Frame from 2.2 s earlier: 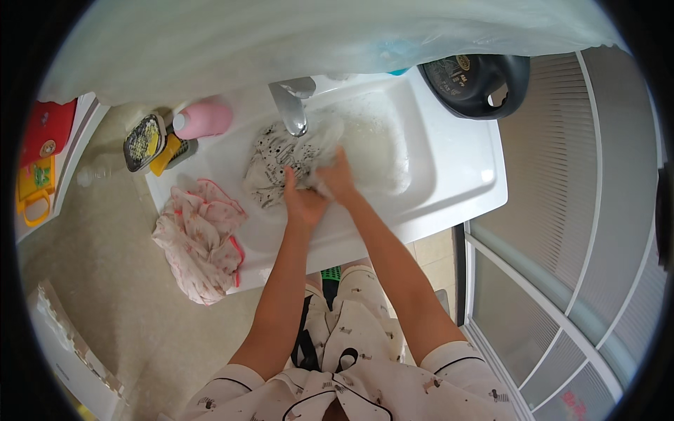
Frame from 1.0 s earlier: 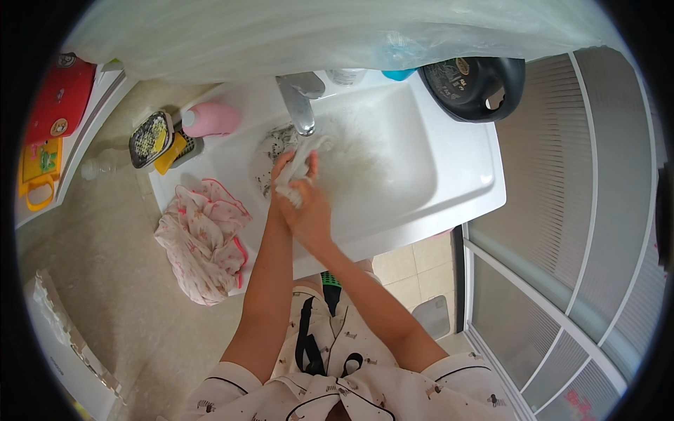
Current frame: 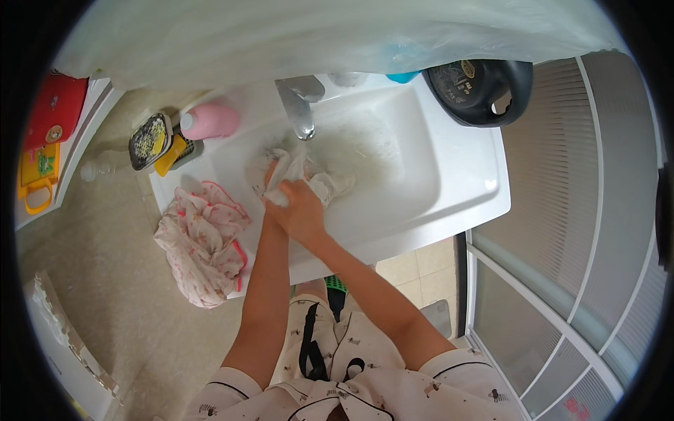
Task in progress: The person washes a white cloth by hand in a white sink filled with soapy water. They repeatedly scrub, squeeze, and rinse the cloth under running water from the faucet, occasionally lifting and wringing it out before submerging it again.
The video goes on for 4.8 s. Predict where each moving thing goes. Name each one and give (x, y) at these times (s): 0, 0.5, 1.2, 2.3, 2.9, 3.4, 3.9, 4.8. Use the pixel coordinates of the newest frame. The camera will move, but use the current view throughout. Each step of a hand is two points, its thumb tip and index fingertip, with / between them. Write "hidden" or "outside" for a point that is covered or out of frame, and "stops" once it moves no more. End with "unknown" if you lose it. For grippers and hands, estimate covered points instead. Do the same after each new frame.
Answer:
white garment with black print: (298, 174) (307, 169) (297, 162) (299, 165) (308, 162) (291, 166) stops
left hand: (275, 161)/(292, 155) (284, 173)/(288, 168) (285, 170)/(295, 168) (305, 162)/(327, 163) (289, 156)/(298, 150) (301, 167)/(314, 170) (301, 157)/(316, 155) (292, 172)/(305, 168)
right hand: (278, 200)/(284, 185) (345, 143)/(366, 137) (290, 168)/(300, 165) (335, 171)/(346, 150) (349, 145)/(363, 138) (323, 169)/(335, 157) (323, 160)/(335, 163) (285, 198)/(298, 192)

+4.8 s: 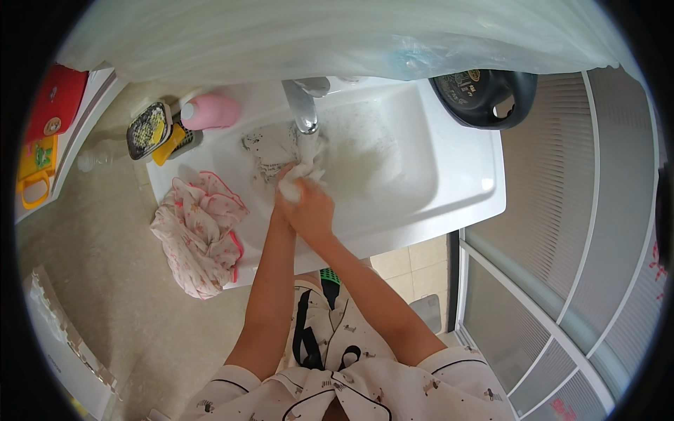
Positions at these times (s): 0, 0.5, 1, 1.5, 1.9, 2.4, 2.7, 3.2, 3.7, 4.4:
white garment with black print: (286, 160) (296, 169) (286, 166) (308, 175) (279, 176) (311, 171) (299, 169) (293, 167) (313, 157) (298, 152)
left hand: (291, 164)/(305, 162) (290, 181)/(295, 179) (272, 167)/(287, 160) (269, 172)/(283, 166) (257, 164)/(276, 155) (273, 165)/(281, 163) (267, 144)/(283, 141) (274, 169)/(278, 164) (321, 178)/(312, 147) (288, 160)/(306, 159)
right hand: (284, 190)/(297, 185) (316, 139)/(334, 134) (274, 192)/(282, 190) (329, 143)/(333, 151) (266, 201)/(274, 181) (329, 138)/(346, 134) (287, 170)/(300, 141) (280, 167)/(296, 163) (319, 162)/(325, 135) (302, 174)/(319, 151)

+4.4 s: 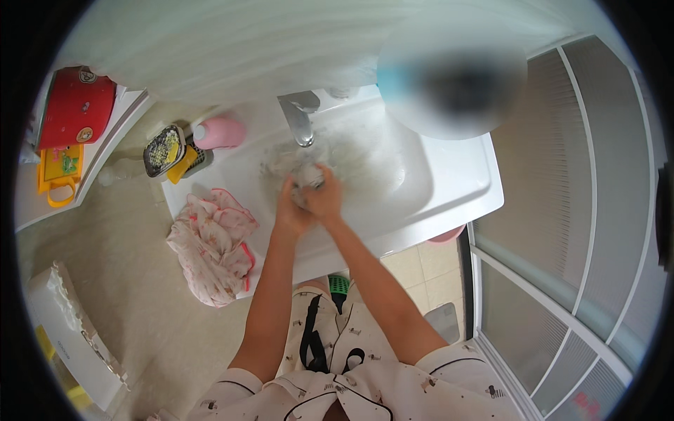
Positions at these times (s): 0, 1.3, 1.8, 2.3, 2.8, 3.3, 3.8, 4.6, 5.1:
white garment with black print: (300, 168) (288, 189) (307, 191) (292, 182) (307, 186) (296, 189) (301, 175) (318, 194) (299, 209)
left hand: (291, 176)/(309, 174) (271, 158)/(288, 161) (280, 175)/(279, 172) (272, 156)/(287, 155) (276, 167)/(275, 170) (264, 170)/(286, 166) (292, 175)/(302, 172) (305, 194)/(307, 181) (262, 202)/(275, 190)
right hand: (305, 188)/(319, 166) (257, 204)/(268, 187) (322, 160)/(344, 149) (263, 199)/(274, 187) (323, 150)/(338, 142) (268, 215)/(277, 192) (298, 177)/(310, 176) (320, 240)/(305, 235) (329, 177)/(317, 156)

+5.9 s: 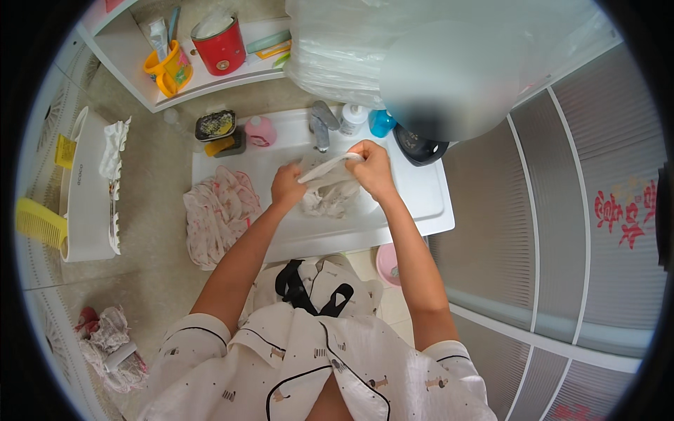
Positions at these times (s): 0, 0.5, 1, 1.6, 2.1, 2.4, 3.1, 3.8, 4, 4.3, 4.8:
white garment with black print: (330, 187) (319, 188) (322, 136) (318, 196) (314, 197) (323, 184) (320, 173) (322, 152) (327, 131) (316, 163) (320, 185)
left hand: (304, 180)/(299, 176) (293, 164)/(291, 163) (257, 79)/(255, 82) (302, 206)/(305, 189) (302, 209)/(302, 200) (285, 158)/(285, 162) (269, 150)/(266, 147) (259, 143)/(258, 121) (233, 106)/(232, 87) (262, 136)/(260, 126) (315, 205)/(315, 210)
right hand: (351, 165)/(350, 157) (366, 186)/(365, 188) (411, 104)/(406, 109) (344, 205)/(339, 188) (338, 201)/(332, 190) (368, 169)/(365, 173) (368, 165)/(368, 168) (382, 166)/(383, 149) (410, 140)/(417, 129) (374, 154)/(380, 149) (353, 195)/(367, 190)

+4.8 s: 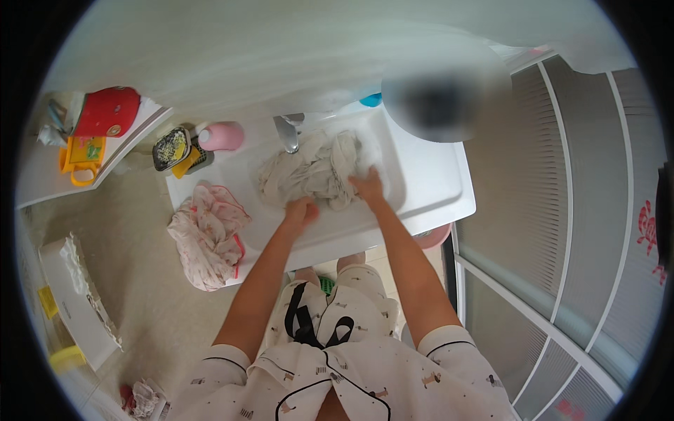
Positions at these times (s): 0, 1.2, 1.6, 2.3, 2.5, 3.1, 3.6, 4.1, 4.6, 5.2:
white garment with black print: (314, 172) (300, 180) (299, 180) (288, 181) (292, 187) (293, 176) (290, 185) (297, 194) (285, 192) (299, 187)
left hand: (310, 197)/(313, 200) (300, 176)/(319, 181) (313, 183)/(321, 182) (299, 185)/(309, 181) (295, 191)/(302, 187) (282, 187)/(293, 180) (272, 173)/(287, 173) (281, 185)/(285, 179) (269, 174)/(283, 169) (276, 168)/(285, 169)
right hand: (353, 177)/(369, 167) (303, 198)/(311, 195) (331, 175)/(333, 188) (299, 184)/(306, 187) (328, 167)/(335, 174) (292, 176)/(296, 184) (284, 184)/(297, 177) (308, 172)/(325, 167) (249, 214)/(264, 195) (301, 176)/(322, 160)

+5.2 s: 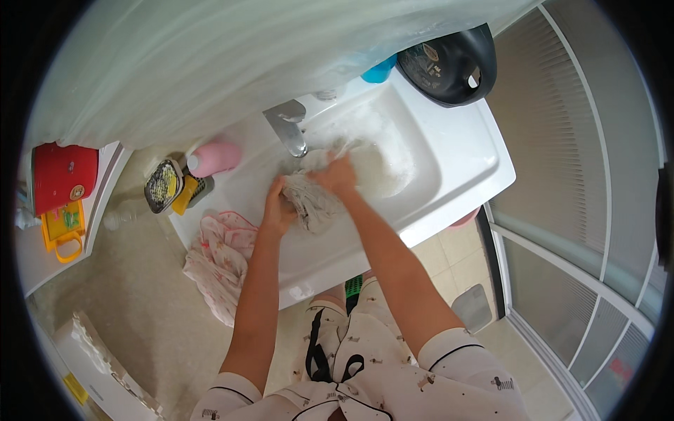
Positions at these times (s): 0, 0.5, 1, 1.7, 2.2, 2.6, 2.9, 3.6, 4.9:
white garment with black print: (313, 189) (309, 195) (307, 172) (322, 194) (313, 203) (327, 184) (316, 189) (302, 197) (301, 207)
left hand: (281, 176)/(292, 174) (284, 174)/(293, 175) (293, 183)/(306, 184) (300, 198)/(305, 193) (259, 213)/(241, 206) (302, 196)/(301, 193) (270, 196)/(267, 194) (236, 208)/(237, 202) (237, 228)/(243, 236)
right hand: (312, 177)/(331, 153) (297, 173)/(307, 173) (312, 179)/(328, 167) (351, 163)/(347, 175) (370, 149)/(374, 159) (346, 147)/(361, 147) (371, 143)/(378, 136) (365, 150)/(374, 155) (389, 138)/(383, 136)

